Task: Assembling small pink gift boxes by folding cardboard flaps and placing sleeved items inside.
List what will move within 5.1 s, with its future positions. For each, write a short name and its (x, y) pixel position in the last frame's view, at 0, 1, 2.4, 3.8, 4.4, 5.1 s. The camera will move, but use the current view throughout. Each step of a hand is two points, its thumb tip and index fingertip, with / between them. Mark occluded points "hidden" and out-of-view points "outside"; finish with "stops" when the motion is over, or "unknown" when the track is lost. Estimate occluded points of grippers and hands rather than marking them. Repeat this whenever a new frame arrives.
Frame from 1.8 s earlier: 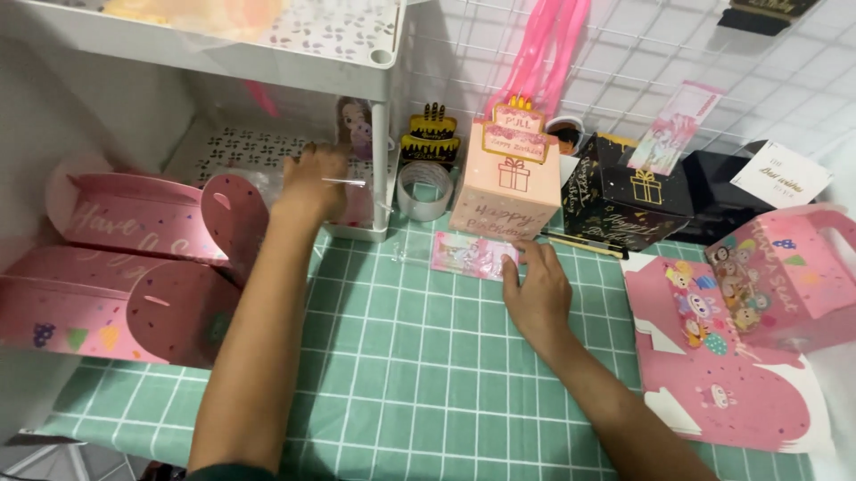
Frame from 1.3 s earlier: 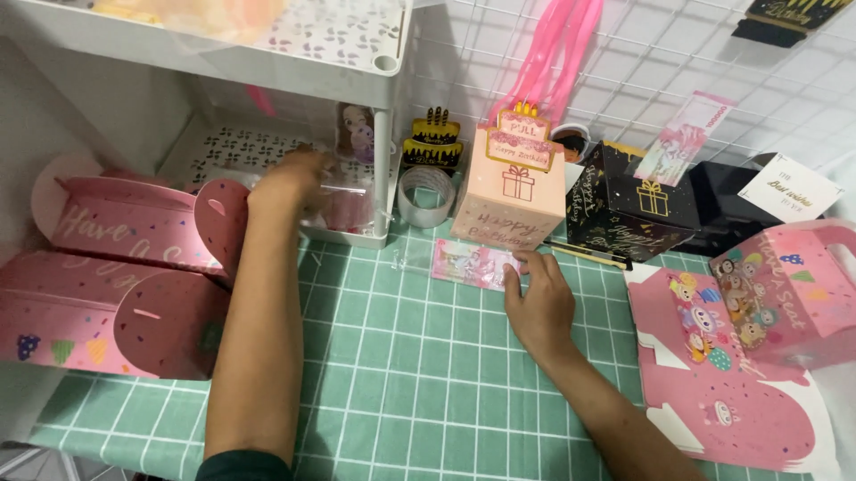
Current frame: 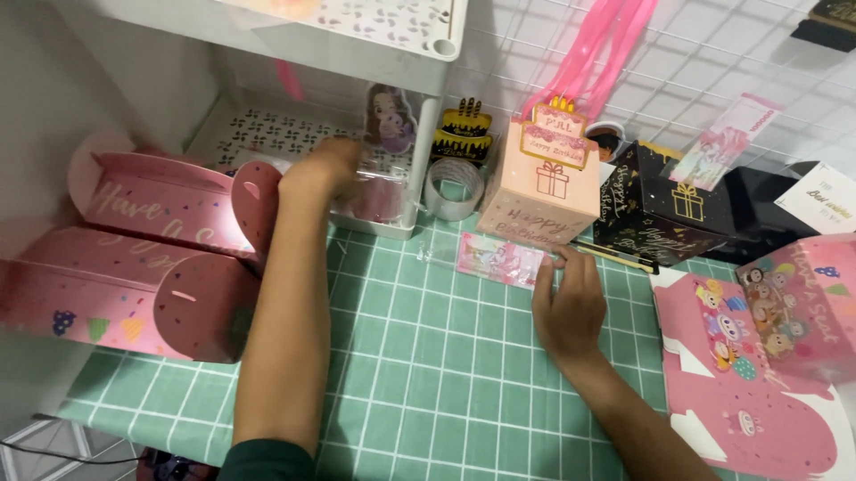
stack of clear plastic sleeves: (358, 198) (356, 193) (514, 340) (522, 284) (521, 293) (514, 289)
left hand: (343, 197)/(350, 174) (354, 214)/(360, 184) (510, 344)/(533, 318) (493, 291)/(483, 257) (499, 297)/(496, 265) (487, 291)/(495, 279)
right hand: (547, 259)/(551, 252) (389, 246)/(385, 234) (557, 222)/(524, 270) (567, 317)/(569, 304) (548, 309)/(542, 305) (534, 315)/(544, 306)

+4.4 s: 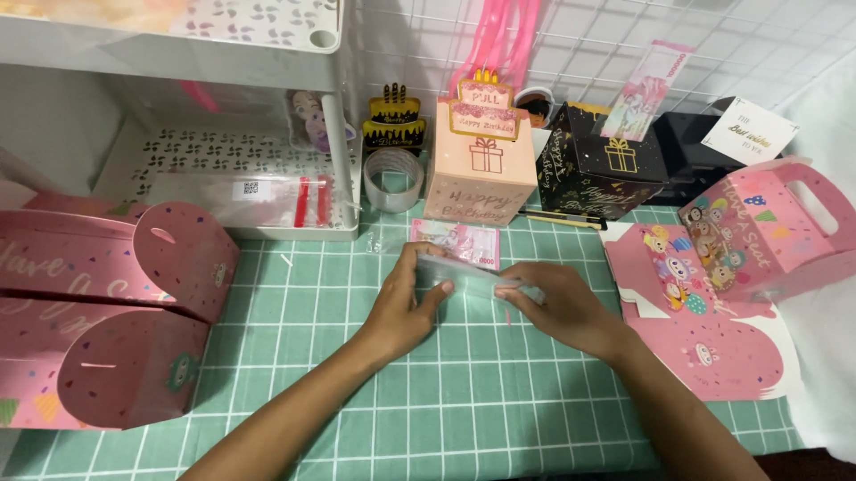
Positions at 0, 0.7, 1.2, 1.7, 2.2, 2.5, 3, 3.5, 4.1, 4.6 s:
pink banknote in clear sleeve: (456, 242) (456, 242) (456, 242) (456, 242) (456, 242) (465, 259) (476, 253) (529, 259) (559, 253) (562, 254)
stack of clear plastic sleeves: (468, 278) (462, 274) (471, 286) (468, 288) (443, 242) (439, 235) (427, 224) (419, 241) (418, 254) (407, 259)
left hand: (449, 285)/(442, 254) (439, 281)/(445, 267) (424, 264)/(436, 259) (414, 271)/(425, 262) (375, 242)/(377, 231) (371, 239)/(374, 231) (358, 237)/(361, 227) (364, 245)/(368, 238) (351, 271)/(358, 245) (343, 268)/(347, 248)
right hand: (501, 288)/(495, 284) (489, 295)/(499, 284) (498, 279)/(496, 277) (493, 287)/(497, 283) (501, 262)/(496, 215) (455, 282)/(463, 249) (488, 294)/(490, 244) (539, 271)/(537, 246) (576, 250)/(573, 225) (598, 237)/(608, 223)

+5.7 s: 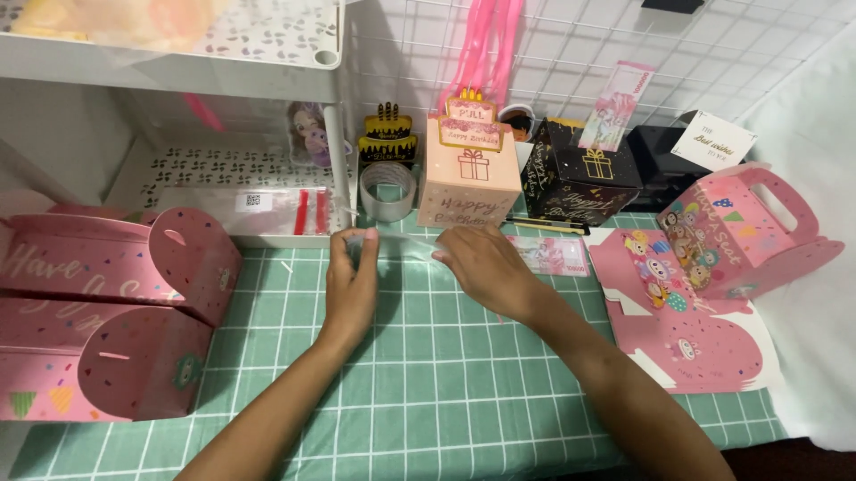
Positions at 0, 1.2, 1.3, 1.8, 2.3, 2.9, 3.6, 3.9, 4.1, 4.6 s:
pink banknote in clear sleeve: (548, 255) (548, 255) (548, 255) (548, 255) (548, 255) (546, 258) (569, 263) (571, 279) (573, 287) (564, 280)
stack of clear plastic sleeves: (405, 249) (396, 258) (397, 259) (392, 261) (401, 259) stops
left hand: (373, 234)/(369, 236) (347, 264)/(337, 237) (349, 268)/(342, 230) (358, 276)/(351, 230) (362, 259)/(350, 233) (452, 291)/(450, 291) (526, 266)/(530, 248) (542, 283)/(527, 285) (544, 277)/(515, 280) (526, 267)/(523, 258)
right hand: (439, 254)/(443, 250) (436, 253)/(431, 242) (439, 251)/(430, 230) (399, 286)/(401, 234) (421, 271)/(423, 247) (541, 278)/(540, 234) (550, 260)/(547, 249) (550, 267)/(544, 259) (545, 283)/(538, 272) (547, 272)/(540, 269)

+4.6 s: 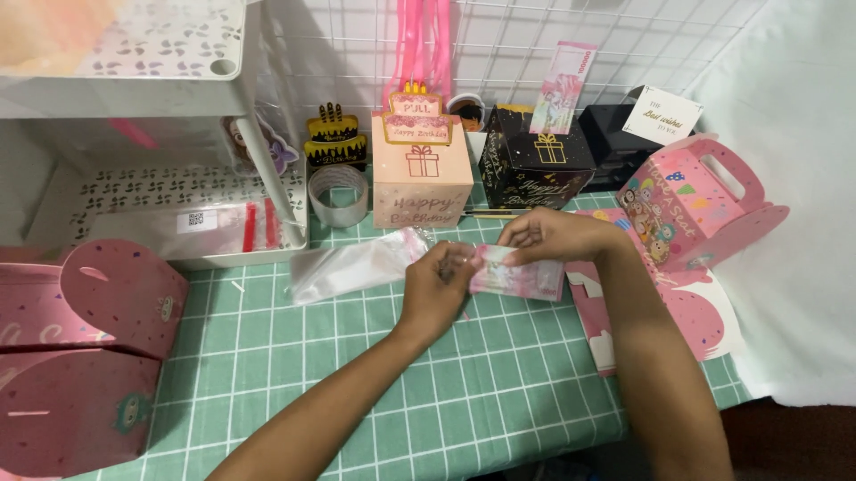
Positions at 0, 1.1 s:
pink banknote in clear sleeve: (516, 274) (506, 254)
right hand: (504, 265)/(497, 263) (538, 242)/(542, 221)

